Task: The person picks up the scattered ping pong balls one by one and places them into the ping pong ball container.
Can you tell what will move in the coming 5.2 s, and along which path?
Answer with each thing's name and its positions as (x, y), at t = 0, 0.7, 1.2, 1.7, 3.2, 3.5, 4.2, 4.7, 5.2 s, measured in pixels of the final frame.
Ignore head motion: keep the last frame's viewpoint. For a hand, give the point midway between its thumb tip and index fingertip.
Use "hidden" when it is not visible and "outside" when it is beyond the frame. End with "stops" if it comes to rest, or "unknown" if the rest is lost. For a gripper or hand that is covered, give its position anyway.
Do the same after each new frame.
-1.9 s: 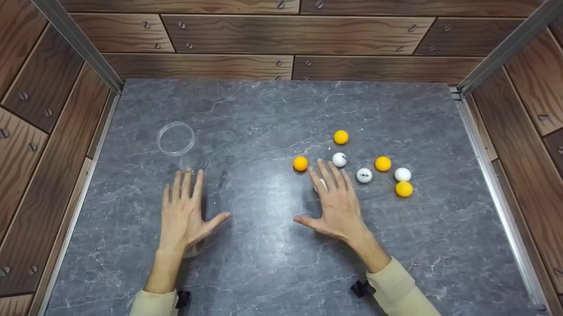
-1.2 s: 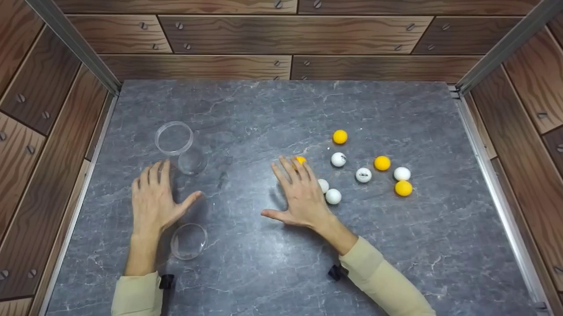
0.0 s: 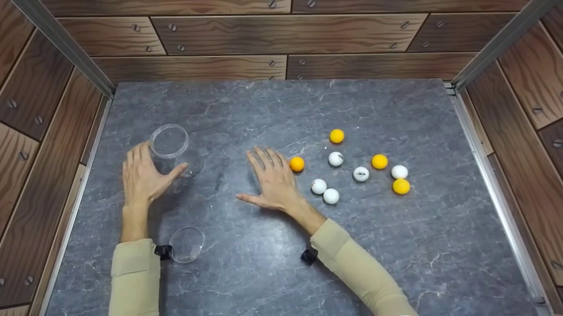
clear plastic cylindrical container: (179, 152) (183, 152) (191, 157) (200, 162) (212, 167) (214, 167) (221, 169) (227, 172) (232, 173)
left hand: (180, 157) (187, 154) (194, 158) (204, 162) (215, 166) (217, 166) (224, 168) (228, 170) (234, 172)
right hand: (252, 177) (245, 179) (243, 178) (238, 175) (228, 167) (230, 168) (236, 170) (242, 172) (247, 173)

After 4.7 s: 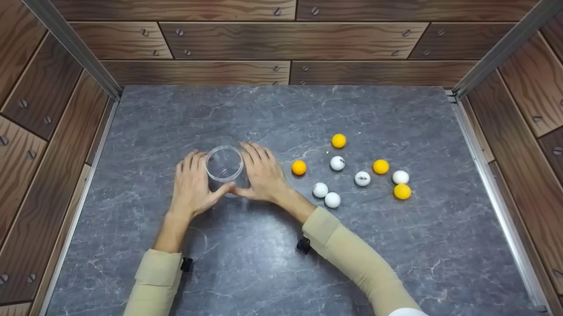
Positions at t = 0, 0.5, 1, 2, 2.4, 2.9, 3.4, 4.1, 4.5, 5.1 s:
clear plastic cylindrical container: (230, 174) (235, 175) (242, 176) (253, 176) (256, 177) (262, 178) (266, 178) stops
left hand: (231, 172) (237, 174) (244, 175) (255, 176) (260, 176) (265, 177) (269, 178) stops
right hand: (244, 174) (250, 176) (256, 175) (268, 179) (273, 179) (278, 180) (282, 180) (286, 182) (293, 181) (300, 174)

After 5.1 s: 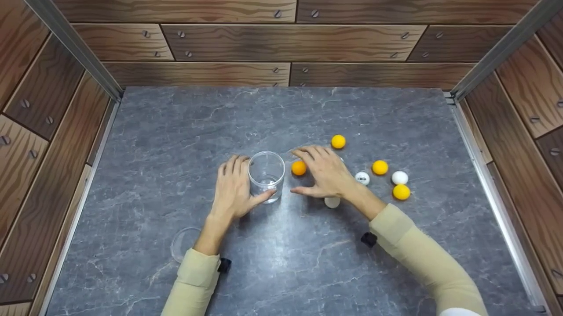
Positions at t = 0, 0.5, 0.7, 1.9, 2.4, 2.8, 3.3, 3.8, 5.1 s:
orange ping pong ball: (299, 168) (299, 168) (299, 168) (301, 166) (301, 164) (300, 162) (297, 160) (295, 156) (267, 163)
right hand: (299, 175) (301, 170) (301, 169) (305, 171) (306, 168) (306, 167) (302, 165) (301, 161) (275, 170)

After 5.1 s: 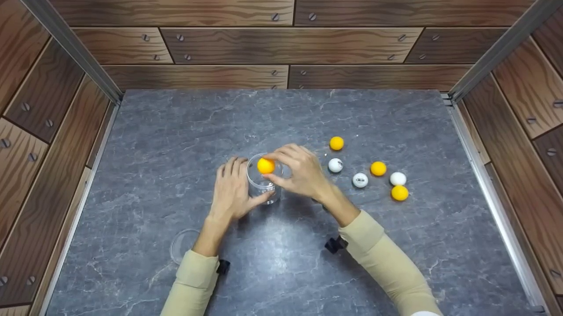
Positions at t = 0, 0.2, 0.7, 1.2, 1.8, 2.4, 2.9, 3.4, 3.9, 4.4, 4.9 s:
orange ping pong ball: (266, 165) (262, 166) (259, 168) (260, 181) stops
right hand: (273, 171) (270, 172) (266, 172) (265, 172) (272, 173) (289, 174) (308, 180) (323, 184) (331, 191) (335, 195) (334, 203)

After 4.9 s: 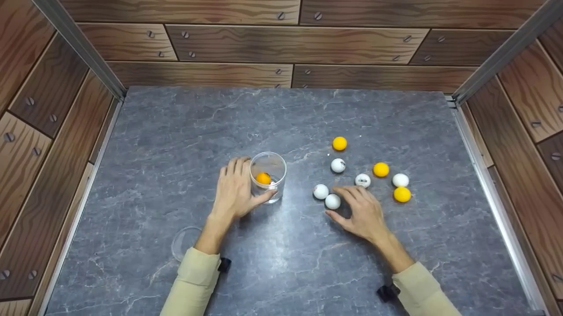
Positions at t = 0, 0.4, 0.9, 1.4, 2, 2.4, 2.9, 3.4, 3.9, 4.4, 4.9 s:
white ping pong ball: (333, 202) (333, 202) (333, 201) (336, 200) (340, 194) (338, 189) (334, 181) (325, 175) (314, 169) (302, 164) (288, 159)
right hand: (336, 203) (336, 205) (338, 205) (341, 204) (345, 198) (343, 193) (339, 186) (331, 180) (320, 174) (309, 169) (296, 164)

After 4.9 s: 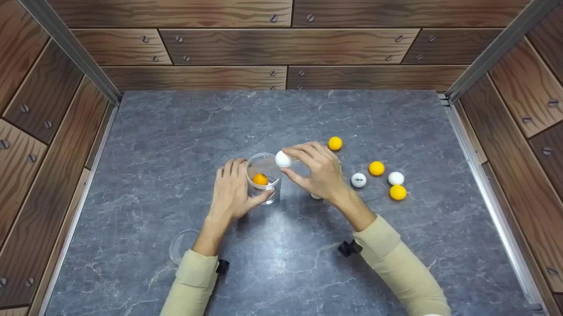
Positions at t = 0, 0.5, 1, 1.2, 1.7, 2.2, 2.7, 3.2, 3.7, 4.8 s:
white ping pong ball: (283, 159) (272, 161) (265, 164) (264, 165) (261, 167) (259, 169) hidden hidden hidden hidden
right hand: (291, 165) (280, 166) (274, 170) (272, 170) (269, 172) (268, 173) (267, 173) (268, 174) (274, 176) (302, 179)

